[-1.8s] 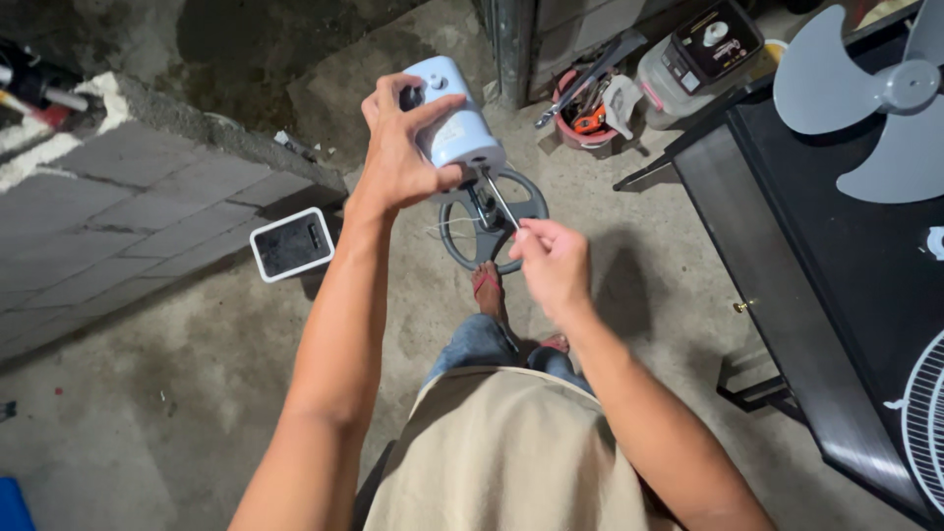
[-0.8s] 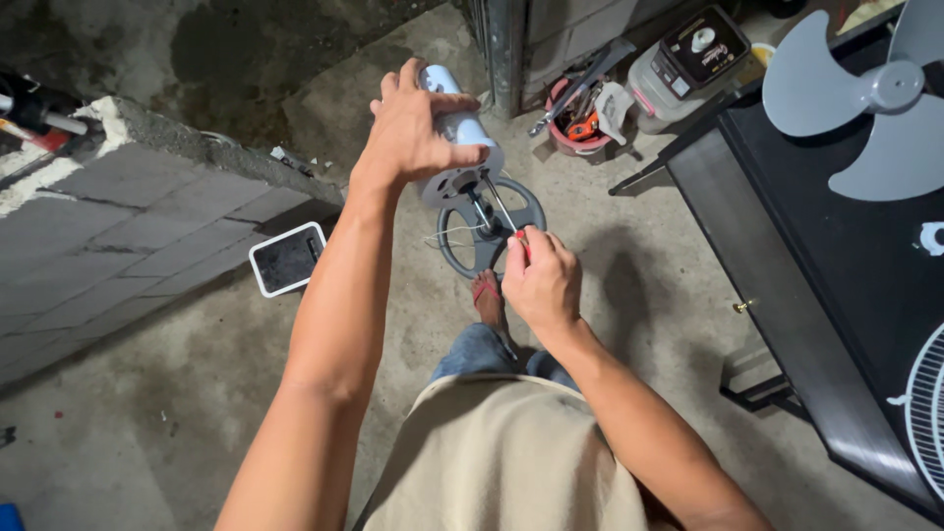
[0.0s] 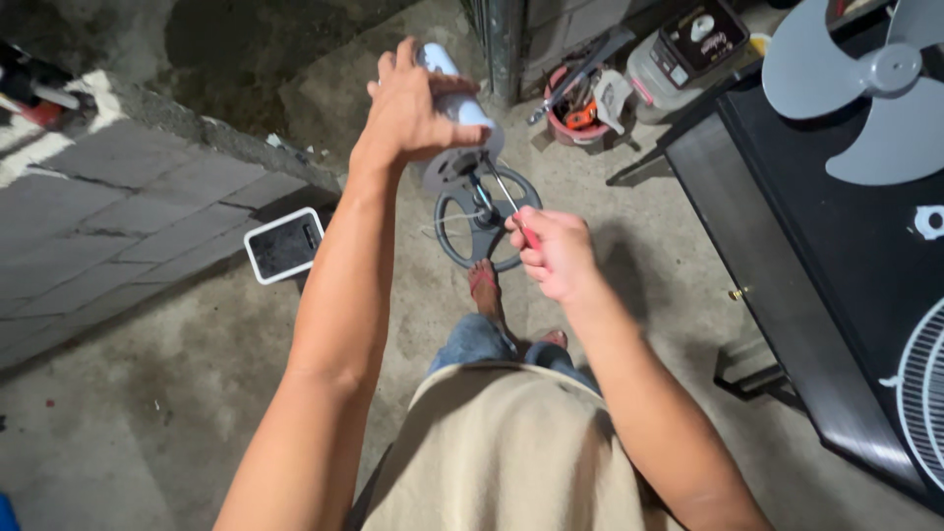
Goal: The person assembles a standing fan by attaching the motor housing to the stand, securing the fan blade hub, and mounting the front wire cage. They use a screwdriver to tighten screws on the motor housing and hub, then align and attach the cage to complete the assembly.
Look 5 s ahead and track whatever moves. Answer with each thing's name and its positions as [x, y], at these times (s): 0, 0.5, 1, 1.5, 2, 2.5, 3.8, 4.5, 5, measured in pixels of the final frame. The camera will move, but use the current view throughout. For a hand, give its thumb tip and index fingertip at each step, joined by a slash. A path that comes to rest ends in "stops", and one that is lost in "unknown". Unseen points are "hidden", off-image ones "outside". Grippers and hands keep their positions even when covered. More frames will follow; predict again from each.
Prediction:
left hand: [474, 145]/[470, 90] [453, 187]/[480, 83] [451, 178]/[477, 97] [454, 176]/[482, 95] [450, 179]/[480, 99] [446, 181]/[479, 98] [455, 180]/[475, 100] [461, 163]/[474, 98] [458, 158]/[471, 97]
right hand: [526, 213]/[515, 227] [524, 221]/[526, 221] [513, 229]/[518, 229] [522, 226]/[527, 224] [524, 224]/[528, 226] [524, 226]/[528, 225] [532, 214]/[520, 226] [539, 208]/[530, 220] [525, 211]/[514, 212]

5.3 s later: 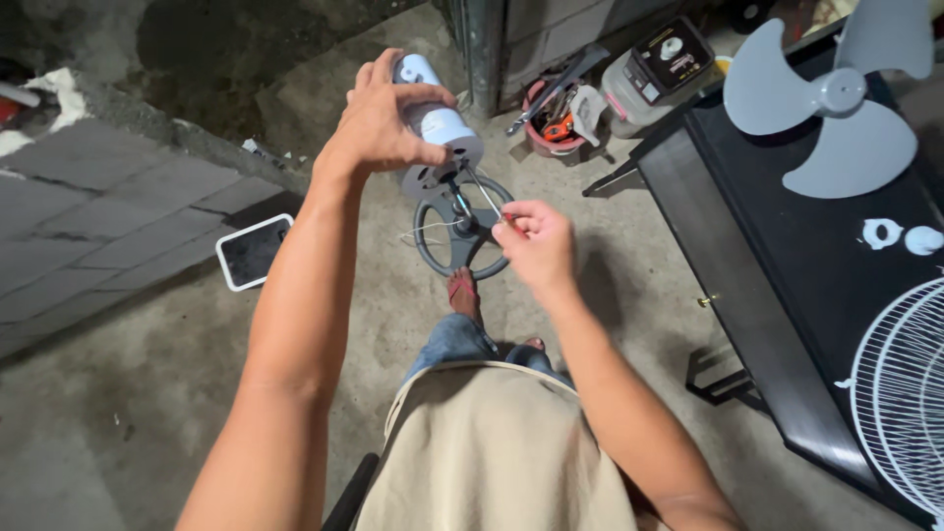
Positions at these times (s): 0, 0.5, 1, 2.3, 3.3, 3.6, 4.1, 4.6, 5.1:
left hand: [436, 165]/[448, 104] [451, 154]/[447, 106] [449, 156]/[448, 105] [456, 153]/[450, 104] stops

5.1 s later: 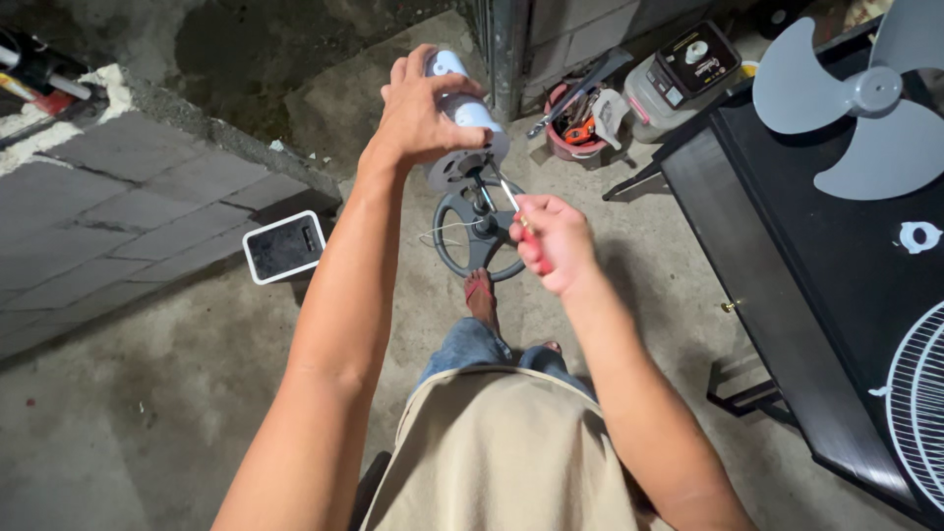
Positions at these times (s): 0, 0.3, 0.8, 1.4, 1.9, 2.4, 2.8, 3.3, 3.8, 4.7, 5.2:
red-handled screwdriver: [522, 218] [520, 213] [515, 210] [508, 200] [510, 211] [506, 209] [514, 222] [569, 248] [678, 371] [675, 439] [806, 346]
pale blue fan motor housing on stand: [460, 117] [459, 116] [458, 117] [453, 119] [453, 117] [454, 118] [452, 121] [442, 144] stops
left hand: [478, 145]/[477, 97] [478, 144]/[477, 97] [478, 143]/[475, 96] [473, 145]/[471, 96] [473, 146]/[474, 95] [477, 145]/[472, 94] [474, 151]/[472, 97] [392, 248]/[386, 235] [425, 425]/[423, 427] [435, 424]/[434, 427] [480, 374]/[476, 378]
right hand: [527, 203]/[519, 205] [516, 213]/[517, 200] [517, 209]/[514, 198] [504, 215]/[506, 194] [501, 213]/[502, 186] [501, 211]/[503, 187] [508, 209]/[497, 187] [563, 227]/[553, 202] [685, 332]/[670, 359] [673, 403]/[665, 409] [790, 348]/[783, 347]

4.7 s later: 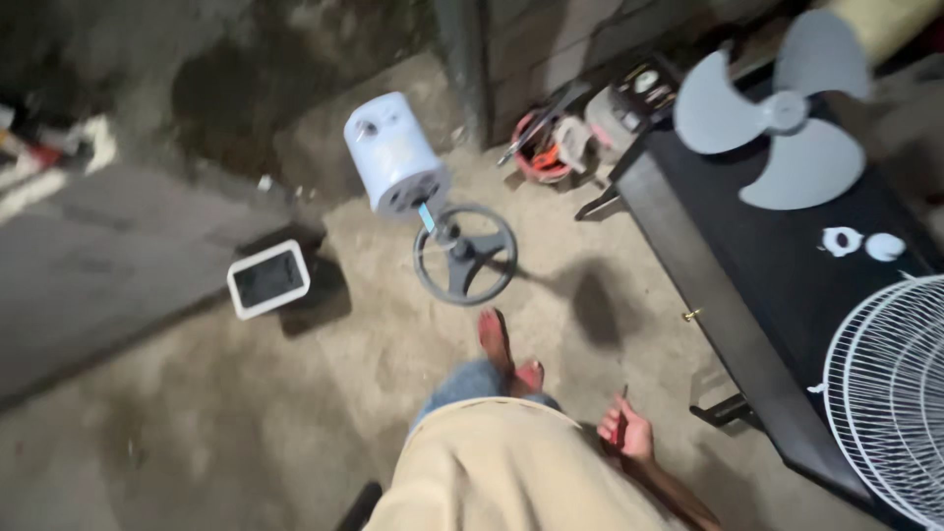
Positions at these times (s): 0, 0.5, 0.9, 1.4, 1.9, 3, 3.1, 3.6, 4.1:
red-handled screwdriver: [622, 416] [724, 319] [842, 276] [831, 249] [804, 219] [430, 295] [425, 301] [428, 311] [435, 284]
left hand: [403, 422]/[402, 426] [443, 372]/[440, 376] [580, 299]/[579, 300] [861, 252]/[850, 248] [798, 214]/[781, 218] [389, 276]/[402, 275] [379, 273]/[394, 272] [375, 267]/[391, 265] [392, 231]/[407, 234]
right hand: [620, 383]/[613, 389] [711, 322]/[706, 322] [832, 277]/[832, 279] [839, 253]/[834, 252] [805, 232]/[808, 230] [434, 314]/[425, 285] [432, 319]/[421, 289] [430, 327]/[413, 294] [434, 297]/[430, 274]

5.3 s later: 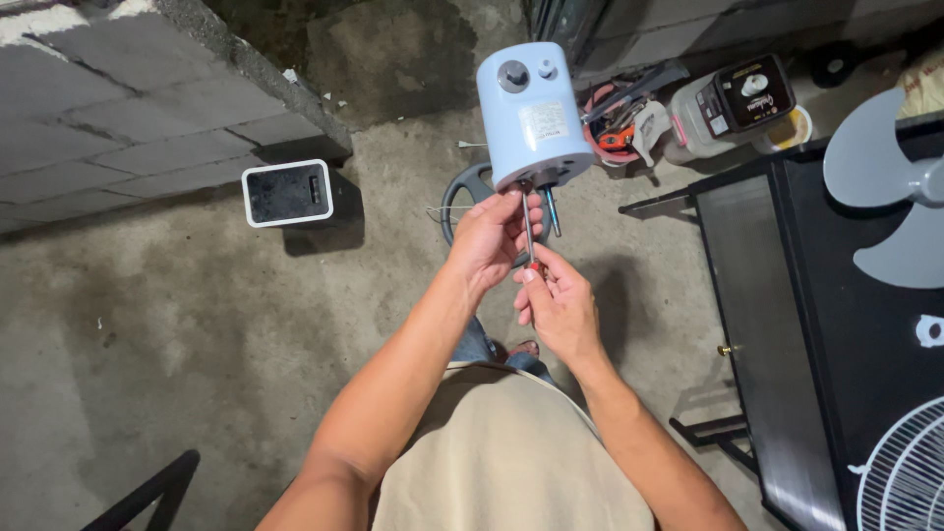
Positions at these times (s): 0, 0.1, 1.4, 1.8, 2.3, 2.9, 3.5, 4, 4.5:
red-handled screwdriver: [533, 261] [531, 259] [541, 245] [543, 249] [539, 245] [538, 244] [537, 239] stops
left hand: [515, 191]/[526, 194] [514, 190]/[526, 195] [505, 183]/[530, 80] [503, 185]/[526, 81] [504, 182]/[523, 79] [501, 183]/[522, 78] [504, 178]/[520, 75] [497, 179]/[516, 75] [495, 179]/[515, 77]
right hand: [527, 273]/[523, 244] [527, 272]/[522, 244] [530, 255]/[545, 247] [555, 240]/[534, 255] [545, 242]/[537, 256] [536, 245]/[535, 255] [545, 242]/[533, 249] [550, 236]/[525, 244] [555, 231]/[529, 242]

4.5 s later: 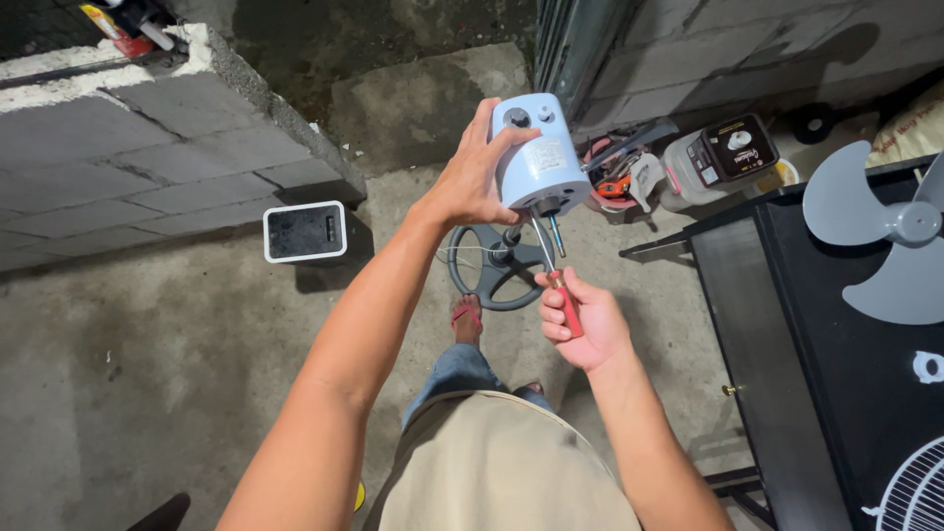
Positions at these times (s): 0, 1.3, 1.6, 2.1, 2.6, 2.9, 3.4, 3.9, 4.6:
red-handled screwdriver: [556, 274] [547, 263] [552, 270] [558, 272] [550, 262] [550, 262] [552, 268] [561, 284] [595, 271]
left hand: [514, 222]/[535, 134] [515, 224]/[535, 133] [514, 220]/[534, 130] [517, 220]/[536, 132] [520, 219]/[537, 131] [520, 219]/[536, 131] [520, 221]/[538, 134] [522, 229]/[543, 140] [560, 254]/[589, 161]
right hand: [570, 271]/[545, 281] [547, 267]/[550, 260] [558, 262]/[543, 266] [569, 260]/[554, 258] [548, 265]/[545, 249] [549, 271]/[554, 253] [545, 266]/[546, 257] [566, 273]/[549, 272] [588, 276]/[595, 252]

